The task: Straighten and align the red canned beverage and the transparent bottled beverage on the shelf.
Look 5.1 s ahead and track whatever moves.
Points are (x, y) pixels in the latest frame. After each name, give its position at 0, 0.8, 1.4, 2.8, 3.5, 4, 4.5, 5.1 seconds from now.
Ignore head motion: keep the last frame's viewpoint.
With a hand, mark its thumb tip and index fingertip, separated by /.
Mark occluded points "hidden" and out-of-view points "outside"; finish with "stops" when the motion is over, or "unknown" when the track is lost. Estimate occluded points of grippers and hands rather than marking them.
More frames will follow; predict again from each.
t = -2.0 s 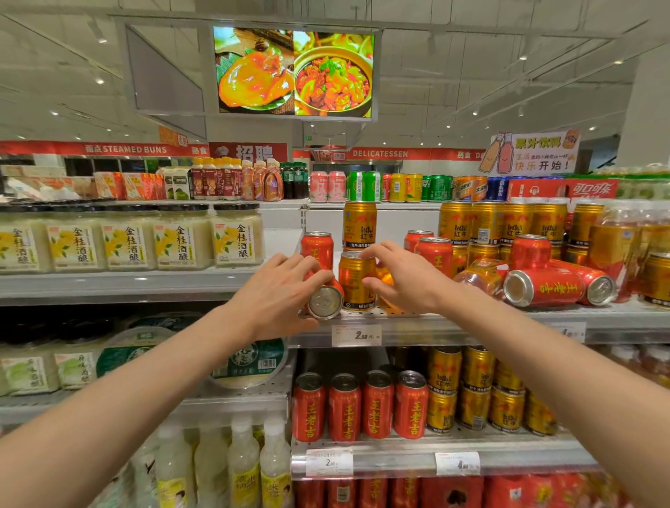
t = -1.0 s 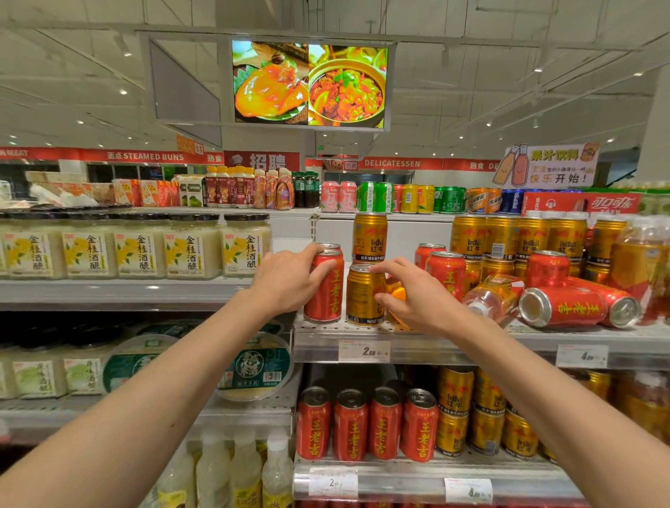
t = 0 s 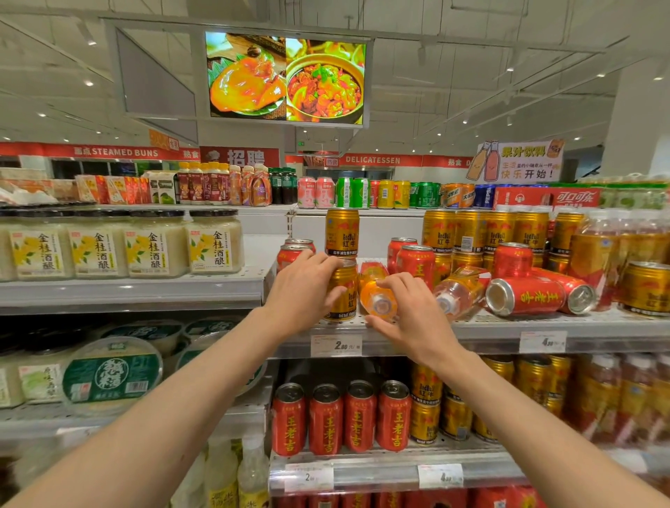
clear bottle of amber drink: (377, 293) (375, 260) (375, 259) (384, 252) stops
clear bottle of amber drink: (461, 292) (461, 292) (461, 292) (461, 292) (461, 292) (461, 294) (458, 294) (456, 261)
left hand: (351, 281)/(346, 253) (350, 281)/(345, 255) (349, 281)/(344, 255) (423, 432)/(414, 406) (458, 346)/(449, 320) (433, 278)/(432, 245) (423, 276)/(433, 245) (431, 274)/(432, 245)
right hand: (366, 318)/(377, 285) (367, 216)/(376, 194) (372, 230)/(384, 189) (556, 441)/(547, 427) (558, 349)/(550, 333) (472, 300)/(454, 268) (470, 308)/(445, 273) (459, 243)/(461, 224)

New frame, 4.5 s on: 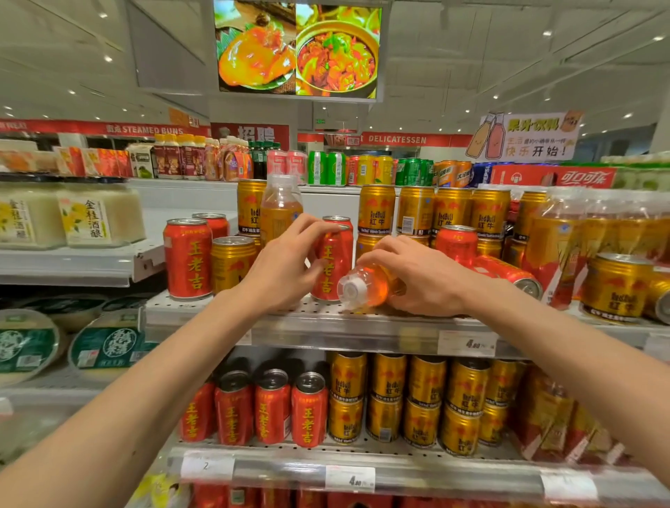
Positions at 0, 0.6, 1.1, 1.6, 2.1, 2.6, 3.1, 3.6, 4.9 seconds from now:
clear bottle of amber drink: (375, 283) (376, 245) (380, 241) stops
red herbal tea can: (453, 289) (453, 289) (453, 289) (454, 289) (446, 289) (450, 274) (425, 272) stops
left hand: (327, 260)/(339, 224) (335, 258)/(338, 224) (346, 249)/(342, 216) (346, 250)/(340, 221) (346, 253)/(340, 222) (347, 252)/(341, 222) (345, 254)/(341, 223) (347, 277)/(340, 235) (521, 428)/(511, 395)
right hand: (382, 299)/(357, 258) (370, 222)/(387, 202) (399, 247)/(406, 212) (452, 310)/(431, 263) (437, 308)/(439, 263) (436, 265)/(455, 220) (419, 261)/(437, 220) (429, 288)/(458, 245) (642, 435)/(629, 406)

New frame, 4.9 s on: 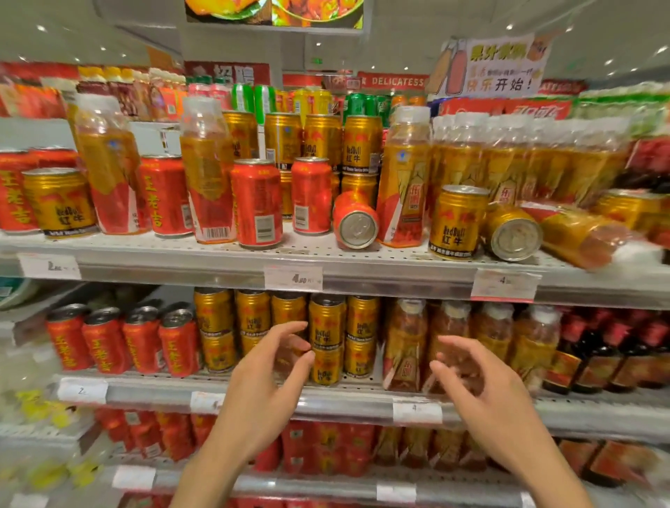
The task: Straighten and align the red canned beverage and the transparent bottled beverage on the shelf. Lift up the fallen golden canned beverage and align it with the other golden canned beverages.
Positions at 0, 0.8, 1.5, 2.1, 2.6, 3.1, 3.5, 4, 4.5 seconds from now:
red herbal tea can: (355, 220) (349, 220) (344, 202) (337, 205) stops
left hand: (311, 355)/(310, 325) (270, 213)/(265, 160) (269, 211)/(265, 161) (268, 212)/(267, 160) (293, 328)/(290, 294) (375, 394)/(372, 369) (466, 372)/(460, 347) (494, 277)/(493, 243) (483, 217)/(479, 189)
right hand: (434, 363)/(436, 337) (330, 237)/(352, 195) (330, 164)/(342, 150) (334, 187)/(359, 157) (395, 354)/(400, 331) (487, 406)/(485, 388) (559, 379)/(549, 364) (584, 299)/(563, 274) (527, 252)/(487, 207)

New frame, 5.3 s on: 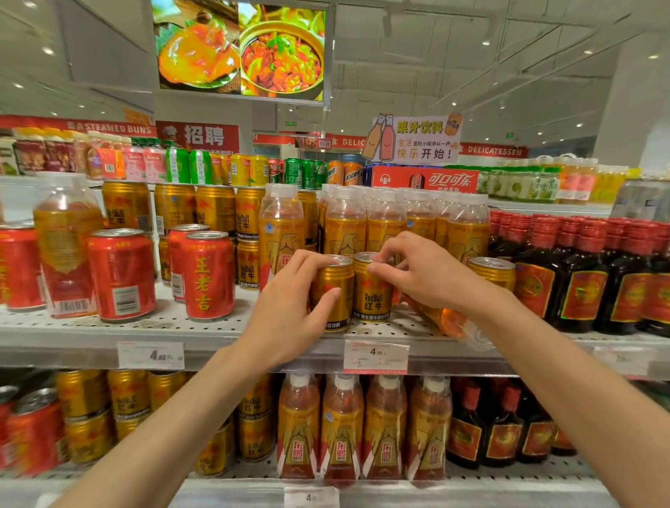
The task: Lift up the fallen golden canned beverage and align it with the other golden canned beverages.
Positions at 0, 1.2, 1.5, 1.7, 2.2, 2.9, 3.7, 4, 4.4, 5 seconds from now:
clear bottle of amber drink: (452, 317) (454, 259) (421, 257) stops
gold Red Bull can: (490, 283) (490, 283) (490, 283) (490, 283) (490, 283) (485, 291) (482, 321) (448, 367) (358, 367) (146, 330)
left hand: (341, 288)/(341, 259) (375, 289)/(373, 260) (373, 287)/(374, 258) (371, 288)/(374, 258) (371, 288)/(374, 258) (371, 289)/(373, 258) (429, 331)/(416, 288) (447, 407)/(431, 349) (347, 406)/(339, 346) (113, 369)/(120, 314)
right hand: (366, 266)/(375, 267) (438, 247)/(474, 202) (401, 226)/(437, 188) (407, 233)/(449, 191) (440, 256)/(462, 211) (471, 295)/(488, 264) (494, 310)/(521, 325) (468, 360)/(487, 369) (386, 343)/(389, 365) (162, 305)/(189, 328)

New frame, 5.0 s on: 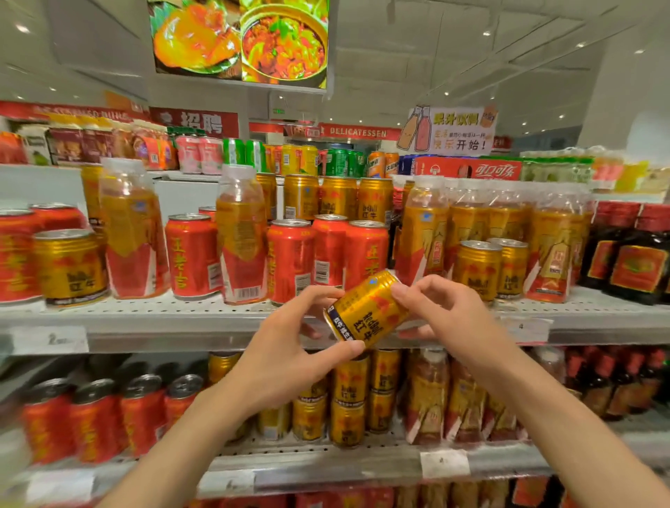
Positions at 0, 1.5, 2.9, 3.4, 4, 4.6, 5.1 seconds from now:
red herbal tea can: (365, 255) (359, 262) (339, 289) (269, 302) (60, 304) outside outside
gold Red Bull can: (368, 310) (405, 277) (369, 260) stops
left hand: (361, 344)/(352, 296) (383, 245)/(355, 229) (345, 261)/(313, 255) (242, 283)/(242, 249) outside/(9, 246) outside outside
right hand: (396, 287)/(404, 308) (405, 260)/(416, 249) (350, 325)/(352, 267) (280, 333)/(281, 279) (53, 335)/(73, 276) (49, 264)/(61, 227) (16, 264)/(59, 251)

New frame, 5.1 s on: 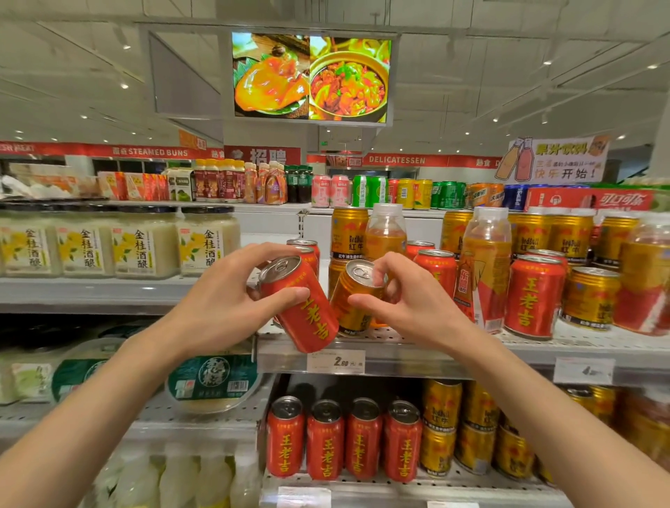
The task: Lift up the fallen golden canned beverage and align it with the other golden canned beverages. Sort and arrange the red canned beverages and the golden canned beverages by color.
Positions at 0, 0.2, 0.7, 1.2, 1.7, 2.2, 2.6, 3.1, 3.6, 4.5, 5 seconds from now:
red herbal tea can: (299, 305) (318, 299) (340, 290) (345, 287) stops
gold Red Bull can: (357, 297) (383, 304) (418, 310) (422, 310) (508, 333) (641, 316) (646, 315) (628, 309) (634, 311) stops
red herbal tea can: (555, 267) (555, 267) (555, 267) (555, 267) (555, 267) (555, 267) (555, 267) (555, 267) (553, 285) (617, 236) (659, 275)
left hand: (305, 289)/(305, 246) (328, 283)/(324, 243) (361, 270)/(356, 240) (360, 293)/(361, 271) (499, 350)/(489, 324) (630, 336)/(593, 307) (559, 307)/(551, 260) (560, 300)/(550, 253) (558, 299)/(549, 252) (558, 297)/(547, 253) (551, 288)/(545, 248)
right hand: (352, 296)/(376, 284) (380, 295)/(405, 285) (413, 298)/(439, 289) (426, 295)/(452, 294) (527, 313)/(551, 318) (650, 294)/(660, 294) (622, 303)/(641, 286) (605, 305)/(618, 279) (560, 268)/(557, 247) (640, 213)/(661, 214) outside

